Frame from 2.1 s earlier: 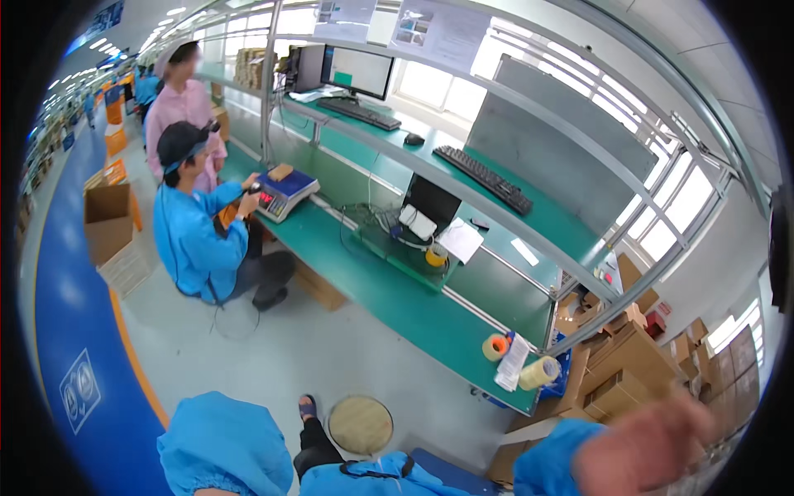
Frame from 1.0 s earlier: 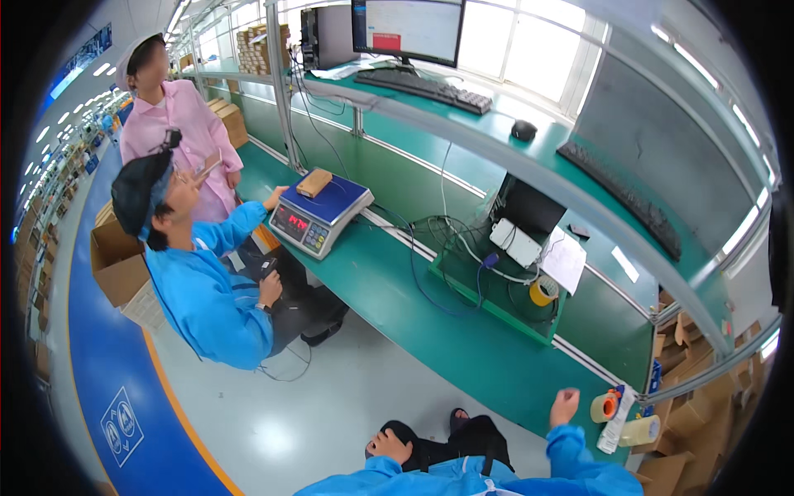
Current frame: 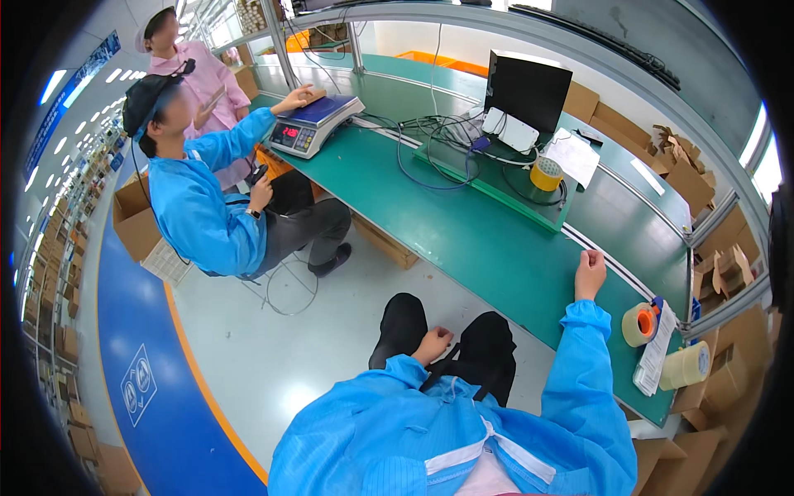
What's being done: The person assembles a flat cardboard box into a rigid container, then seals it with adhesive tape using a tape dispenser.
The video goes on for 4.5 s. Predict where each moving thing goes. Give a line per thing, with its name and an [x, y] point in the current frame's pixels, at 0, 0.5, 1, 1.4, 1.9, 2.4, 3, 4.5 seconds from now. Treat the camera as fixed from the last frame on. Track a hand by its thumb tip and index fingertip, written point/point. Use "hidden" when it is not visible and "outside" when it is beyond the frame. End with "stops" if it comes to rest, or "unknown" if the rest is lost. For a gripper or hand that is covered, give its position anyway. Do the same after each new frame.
left hand: [451, 333]/[449, 333] [447, 339]/[446, 342] [449, 340]/[446, 343] [449, 342]/[447, 345] stops

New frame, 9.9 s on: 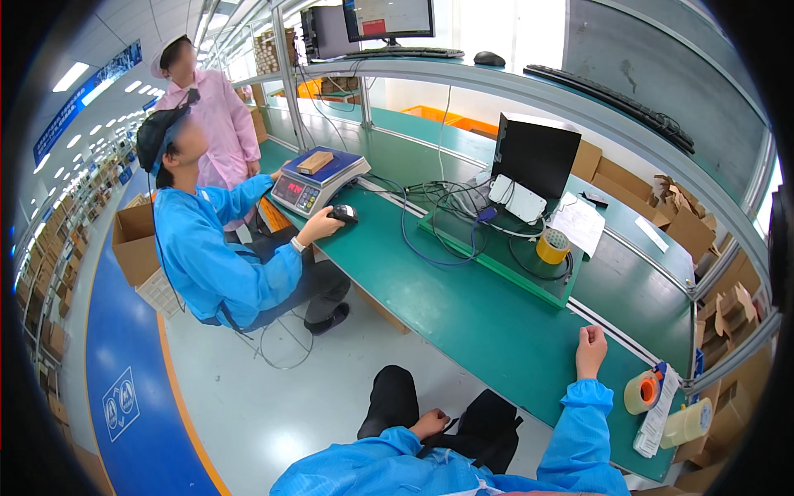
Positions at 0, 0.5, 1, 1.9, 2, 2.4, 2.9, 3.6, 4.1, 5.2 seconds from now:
left hand: [451, 417]/[445, 417] [450, 416]/[445, 418] [451, 416]/[445, 417] [450, 417]/[445, 417] [450, 417]/[446, 418] [450, 417]/[444, 416] [449, 417]/[443, 416] [448, 417]/[443, 416] [447, 418]/[441, 417] [589, 280]/[612, 293]

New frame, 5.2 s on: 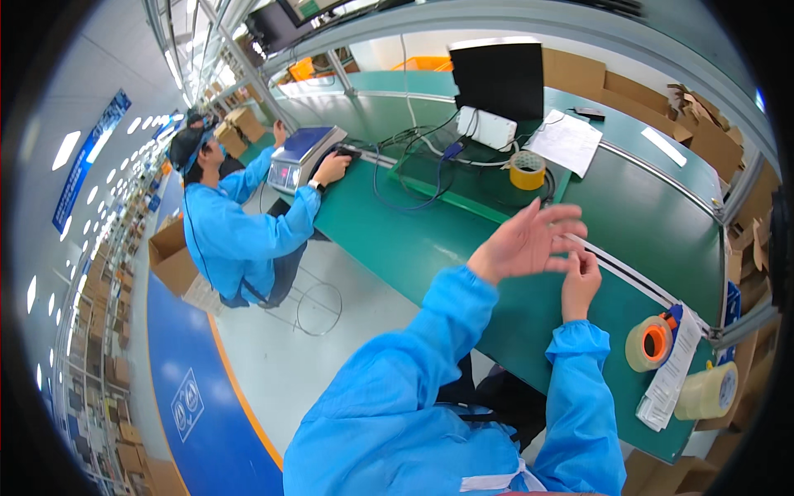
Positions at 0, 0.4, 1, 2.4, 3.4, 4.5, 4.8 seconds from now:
brown cardboard box: hidden hidden [687, 433] [687, 433] hidden outside outside
left hand: [539, 203]/[579, 216] [549, 218]/[564, 227] [540, 218]/[555, 225] [554, 228]/[554, 231] [583, 277]/[585, 289] [543, 486]/[546, 483] [580, 487]/[576, 483]
right hand: [573, 253]/[572, 256] [581, 258]/[579, 264] [555, 242]/[555, 236] [614, 464]/[612, 467] unknown

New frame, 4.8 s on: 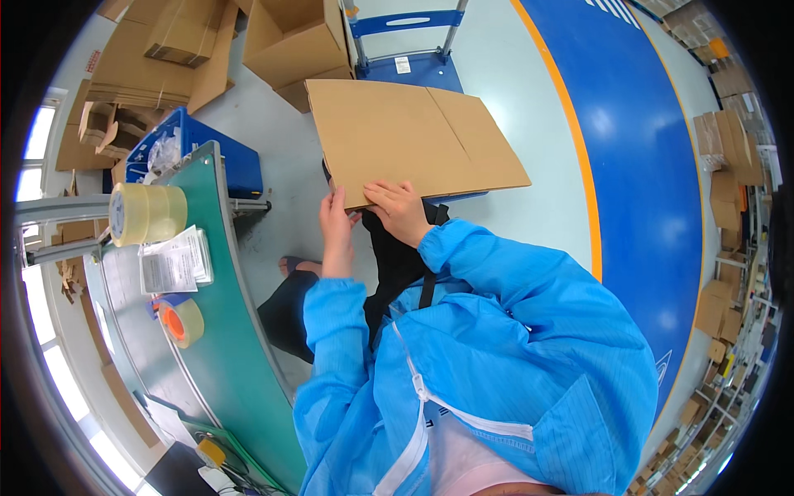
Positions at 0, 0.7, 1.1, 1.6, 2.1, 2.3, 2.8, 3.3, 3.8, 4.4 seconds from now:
brown cardboard box: [412, 139] [451, 151] [445, 143] [415, 163] [427, 129] [430, 139] [408, 115] [450, 105] [617, 142] [473, 140]
left hand: [338, 189]/[342, 188] [347, 177]/[333, 168] [286, 226]/[294, 234] [292, 214]/[296, 219] [323, 192]/[334, 190] [339, 218]/[348, 211] [341, 232]/[333, 217] [353, 238]/[347, 226] [400, 234]/[391, 226] [398, 232]/[391, 228]
right hand: [373, 206]/[368, 192] [474, 150]/[472, 151] [390, 117]/[408, 113] [402, 79]/[403, 80] [463, 193]/[465, 200] [433, 191]/[433, 201] [466, 183]/[456, 180] [450, 181]/[428, 182] [513, 100]/[524, 103] [453, 123]/[453, 114]

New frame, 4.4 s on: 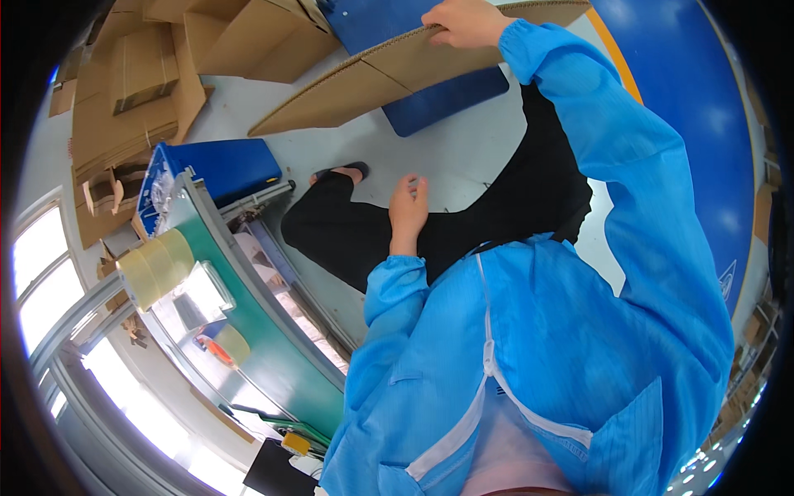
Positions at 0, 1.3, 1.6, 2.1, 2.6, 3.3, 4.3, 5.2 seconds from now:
brown cardboard box: [397, 68] [415, 126] [404, 140] [433, 118] [437, 113] [426, 124] [433, 103] [449, 123]
left hand: [423, 180]/[416, 176] [339, 147]/[329, 151] [348, 169]/[338, 162] [323, 174]/[306, 145] [348, 167]/[339, 145] [349, 164]/[341, 147] [405, 141]/[399, 119] [397, 153]/[386, 147]
right hand: [439, 40]/[436, 30] [405, 101]/[432, 89] [472, 102]/[473, 76] [551, 38]/[567, 44] [541, 46]/[544, 42] [501, 109]/[512, 86] [472, 112]/[491, 80] [450, 194]/[464, 168]

